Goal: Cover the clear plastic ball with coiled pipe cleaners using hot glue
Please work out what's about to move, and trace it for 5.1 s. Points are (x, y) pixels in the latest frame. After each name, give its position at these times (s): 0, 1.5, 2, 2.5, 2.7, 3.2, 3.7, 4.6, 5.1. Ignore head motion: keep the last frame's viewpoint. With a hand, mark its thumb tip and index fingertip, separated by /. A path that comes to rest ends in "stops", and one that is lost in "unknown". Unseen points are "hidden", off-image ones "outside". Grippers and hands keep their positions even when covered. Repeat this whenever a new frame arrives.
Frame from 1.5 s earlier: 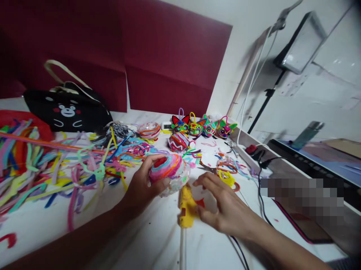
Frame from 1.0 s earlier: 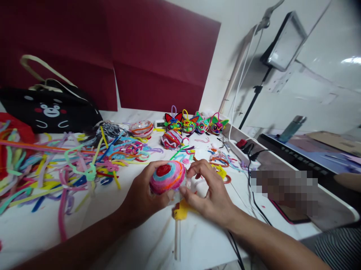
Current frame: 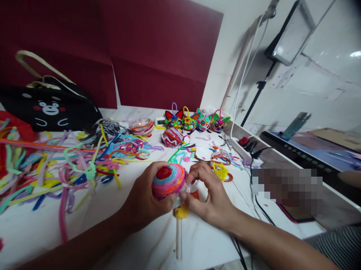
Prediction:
plastic ball with red, blue and pink coils: (169, 181) (161, 167) (164, 169) (160, 168) (160, 169) (161, 171) (160, 171) (157, 175) (157, 175)
tangle of pink and pastel pipe cleaners: (76, 170) (76, 170) (76, 170) (76, 170) (76, 170) (76, 170) (76, 170) (79, 177) (85, 145)
left hand: (170, 191)/(170, 169) (165, 172)/(157, 155) (165, 172)/(158, 155) (163, 175)/(157, 157) (163, 177)/(159, 158) (162, 180)/(156, 158) (168, 179)/(157, 158) (113, 165)/(108, 155) (97, 136)/(92, 140)

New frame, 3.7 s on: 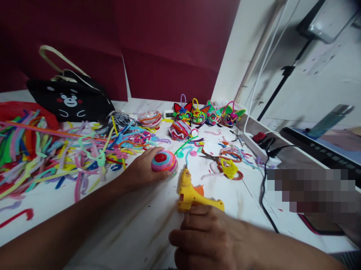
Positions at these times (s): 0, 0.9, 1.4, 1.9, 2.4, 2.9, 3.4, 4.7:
tangle of pink and pastel pipe cleaners: (89, 159) (92, 163) (94, 133) (100, 135) (100, 130) (101, 133) (101, 137) (96, 157)
left hand: (172, 172)/(163, 150) (121, 155)/(118, 145) (105, 126)/(101, 129) (104, 120)/(106, 131) (104, 118)/(96, 118) (103, 122)/(98, 123) (104, 128)/(101, 124) (107, 149)/(102, 145)
right hand: (181, 269)/(181, 262) (184, 268)/(180, 265) (181, 262)/(182, 258) (180, 261)/(186, 261) (183, 257)/(187, 259) (182, 258)/(187, 258) (180, 258)/(188, 257) (180, 250)/(188, 253)

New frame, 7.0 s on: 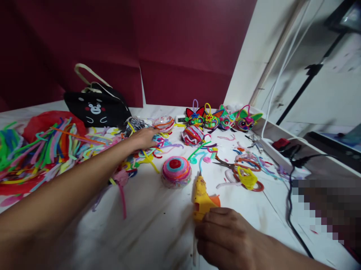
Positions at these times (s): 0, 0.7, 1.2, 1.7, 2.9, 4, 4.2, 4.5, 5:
long lavender pipe cleaner: hidden hidden hidden hidden hidden (159, 112) (158, 115) (161, 123) (158, 114)
short yellow pipe cleaner: hidden hidden (142, 137) (145, 138) (169, 149) (180, 144) stops
blue and pink pipe cleaner shell: (156, 142) (147, 133) (146, 145) (146, 147) hidden (150, 148) stops
left hand: (156, 142)/(160, 135) (143, 120)/(143, 119) (156, 130)/(150, 127) (152, 132)/(149, 127) (179, 143)/(178, 143) (162, 116)/(165, 113) (161, 117)/(164, 116) (166, 126)/(167, 129) (178, 139)/(177, 137)
right hand: (200, 254)/(203, 259) (200, 255)/(205, 259) (201, 248)/(200, 255) (203, 252)/(200, 256) (195, 248)/(204, 254) (199, 248)/(206, 257) (199, 249)/(206, 256) (201, 249)/(207, 256) (197, 243)/(205, 252)

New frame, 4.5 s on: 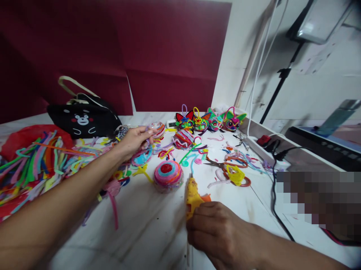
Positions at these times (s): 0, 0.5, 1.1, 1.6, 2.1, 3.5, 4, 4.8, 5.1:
long lavender pipe cleaner: (151, 130) (147, 122) (143, 112) (137, 115) (146, 132) hidden hidden hidden hidden
magenta pipe cleaner loop: hidden hidden (163, 133) (157, 133) (141, 194) stops
left hand: (155, 133)/(156, 136) (170, 144)/(169, 142) (149, 117)/(148, 114) (133, 112)/(136, 111) (138, 122)/(136, 121) unknown
right hand: (191, 247)/(198, 254) (188, 243)/(197, 251) (188, 244)/(197, 252) (188, 242)/(197, 252) (188, 240)/(195, 250) (194, 236)/(196, 247) unknown

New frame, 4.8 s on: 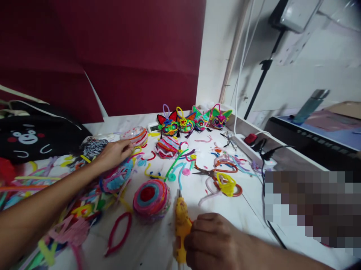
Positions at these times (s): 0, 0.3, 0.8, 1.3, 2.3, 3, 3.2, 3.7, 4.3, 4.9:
long green pipe cleaner: (174, 162) (174, 162) (179, 154) (170, 145) (139, 157) (124, 161) (113, 162) (79, 181) (31, 208) (31, 208)
left hand: (134, 149)/(134, 151) (168, 164)/(166, 169) (179, 161)/(173, 162) (173, 148)/(166, 149) (141, 165)/(140, 169) (129, 171)/(130, 165) (119, 160)/(121, 162) (56, 180)/(60, 175) (136, 161)/(134, 158) (132, 159)/(130, 158)
right hand: outside/(195, 269) outside outside (197, 267)/outside (196, 212)/(187, 226) (200, 205)/(191, 216) (200, 206)/(193, 217) (203, 209)/(196, 222) (202, 209)/(196, 221) (203, 211)/(197, 224)

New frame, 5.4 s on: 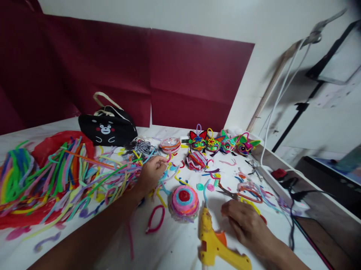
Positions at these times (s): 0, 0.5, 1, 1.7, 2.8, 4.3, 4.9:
plastic ball with red, blue and pink coils: (184, 202) (184, 202) (184, 202) (184, 202) (186, 200) (180, 178) (179, 185)
yellow hot glue gun: (214, 245) (214, 245) (214, 245) (214, 245) (214, 245) (237, 238) (225, 232)
short curved pink pipe cleaner: (168, 157) (157, 162) (157, 164) (169, 181) hidden hidden hidden
left hand: (166, 164)/(167, 163) (157, 167)/(156, 170) (158, 169)/(159, 171) (164, 175)/(167, 177) (183, 217)/(186, 185) (185, 192)/(175, 165) (184, 202)/(177, 173)
right hand: (232, 215)/(224, 220) (208, 191)/(198, 193) (178, 175)/(173, 177) (183, 165)/(182, 168) (225, 190)/(222, 192) (239, 248)/(233, 231) (218, 241)/(212, 226)

